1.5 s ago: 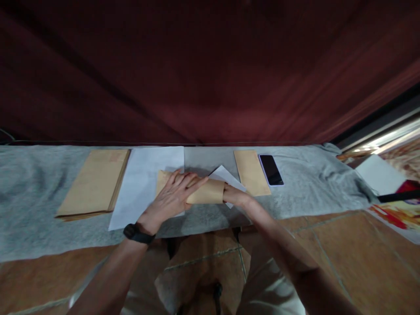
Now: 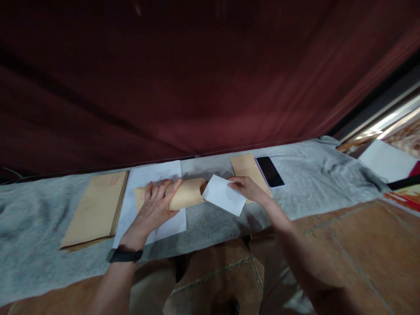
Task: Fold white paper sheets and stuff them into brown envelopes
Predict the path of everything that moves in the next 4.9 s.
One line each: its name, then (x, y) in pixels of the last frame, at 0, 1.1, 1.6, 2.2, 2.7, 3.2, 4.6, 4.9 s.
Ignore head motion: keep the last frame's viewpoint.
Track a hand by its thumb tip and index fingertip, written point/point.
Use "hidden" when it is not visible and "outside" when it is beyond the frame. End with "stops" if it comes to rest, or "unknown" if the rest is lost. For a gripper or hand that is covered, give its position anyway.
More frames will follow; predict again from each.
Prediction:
brown envelope: (173, 194) (187, 196) (182, 193) (186, 191) (192, 190) (193, 190) (199, 174) (200, 168)
folded white paper sheet: (224, 194) (230, 200) (222, 187) (219, 184) (215, 188) (215, 184) hidden hidden
left hand: (175, 205)/(180, 181) (186, 205)/(195, 183) (187, 207)/(187, 178) (192, 206)/(186, 175) (196, 205)/(190, 176) (198, 205)/(192, 176) (216, 195)/(211, 196) (211, 193)/(208, 189)
right hand: (229, 185)/(225, 186) (222, 185)/(222, 187) (230, 184)/(232, 188) (226, 181)/(230, 191) (215, 189)/(215, 198) (217, 188)/(218, 193) (221, 185)/(224, 187) (221, 186)/(221, 186)

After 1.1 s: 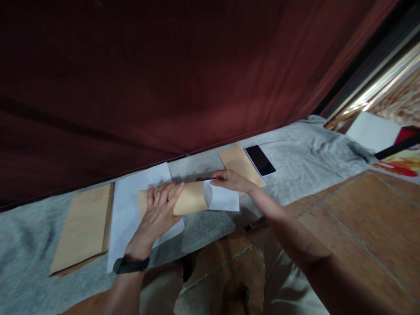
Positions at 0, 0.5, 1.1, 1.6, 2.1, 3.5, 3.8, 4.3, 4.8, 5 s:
brown envelope: (177, 199) (172, 197) (175, 194) (180, 193) (181, 193) (185, 176) (185, 169) (194, 177) (197, 181) (197, 183)
folded white paper sheet: (221, 197) (212, 185) (207, 182) (204, 187) (204, 183) hidden hidden hidden hidden hidden
left hand: (178, 209)/(183, 185) (180, 210)/(174, 182) (185, 209)/(172, 178) (188, 207)/(175, 179) (191, 206)/(178, 178) (206, 194)/(202, 195) (201, 192)/(198, 189) (197, 197)/(191, 193) (189, 202)/(186, 189) (187, 203)/(187, 190)
right hand: (212, 183)/(212, 185) (219, 180)/(223, 184) (214, 178)/(220, 187) (204, 188)/(206, 197) (206, 187)/(208, 191) (211, 183)/(214, 184) (209, 184)/(211, 184) (212, 193)/(215, 192) unknown

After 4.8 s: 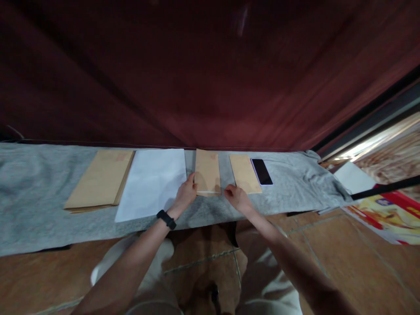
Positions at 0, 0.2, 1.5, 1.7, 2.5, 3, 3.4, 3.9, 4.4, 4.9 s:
left hand: (197, 186)/(197, 175) (195, 186)/(196, 176) (204, 196)/(211, 192) (204, 195)/(211, 192) (211, 203)/(216, 196) (214, 209)/(214, 196) (209, 209)/(208, 193) (209, 208)/(205, 192) (210, 208)/(212, 191) (207, 206)/(211, 191)

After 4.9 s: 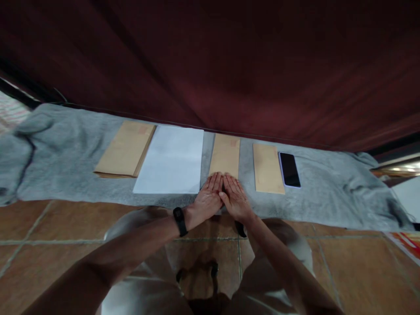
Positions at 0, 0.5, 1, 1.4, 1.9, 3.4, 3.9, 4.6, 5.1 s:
left hand: (220, 195)/(225, 180) (231, 178)/(232, 164) (241, 160)/(240, 150) (228, 159)/(225, 147) (228, 185)/(226, 173) (218, 186)/(219, 174) (220, 194)/(217, 181) (222, 195)/(225, 183) (222, 196)/(225, 183)
right hand: (221, 193)/(223, 177) (219, 194)/(224, 181) (217, 195)/(224, 178) (217, 194)/(223, 177) (219, 192)/(223, 178) (220, 195)/(223, 179) (233, 196)/(232, 181) (227, 196)/(225, 182) (230, 197)/(231, 182)

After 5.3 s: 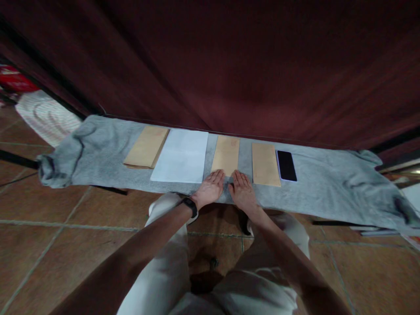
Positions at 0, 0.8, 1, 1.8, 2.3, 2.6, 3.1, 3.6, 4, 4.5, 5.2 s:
brown envelope: (226, 156) (226, 156) (226, 155) (238, 146) (234, 155) (230, 156) stops
left hand: (222, 187)/(225, 176) (218, 174)/(219, 166) (217, 171)/(214, 157) (240, 168)/(237, 154) (227, 170)/(224, 166) (226, 171)/(225, 164) (218, 171)/(220, 163) (234, 181)/(232, 168) (228, 181)/(224, 168) (236, 159)/(232, 149) (230, 187)/(227, 174)
right hand: (229, 185)/(232, 174) (224, 186)/(227, 173) (224, 185)/(227, 173) (235, 173)/(236, 162) (243, 167)/(235, 166) (235, 172)/(227, 176) (223, 186)/(223, 173) (226, 187)/(224, 176) (230, 186)/(232, 173) (228, 186)/(232, 173) (229, 187)/(228, 174)

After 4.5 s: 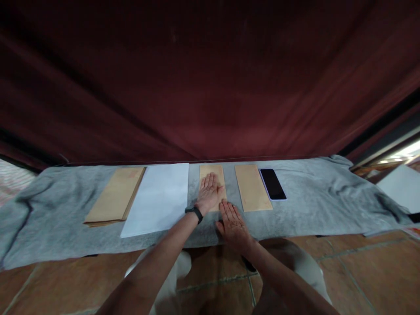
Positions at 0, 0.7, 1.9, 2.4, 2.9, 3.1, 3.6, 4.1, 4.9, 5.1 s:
brown envelope: (213, 186) (213, 186) (213, 186) (213, 186) (213, 186) (213, 186) (213, 186) (213, 187) (215, 180) (215, 174)
left hand: (222, 187)/(217, 177) (221, 224)/(215, 206) (214, 228)/(211, 211) (217, 230)/(207, 211) (212, 230)/(209, 212) (213, 229)/(207, 212) (206, 216)/(205, 205) (205, 208)/(206, 205) (213, 202)/(208, 197) (214, 202)/(210, 195)
right hand: (218, 222)/(221, 205) (220, 223)/(216, 208) (217, 227)/(217, 210) (218, 226)/(224, 208) (213, 227)/(215, 210) (214, 227)/(218, 209) (218, 226)/(222, 207) (221, 222)/(222, 207) (227, 199)/(228, 200) (225, 198)/(229, 200)

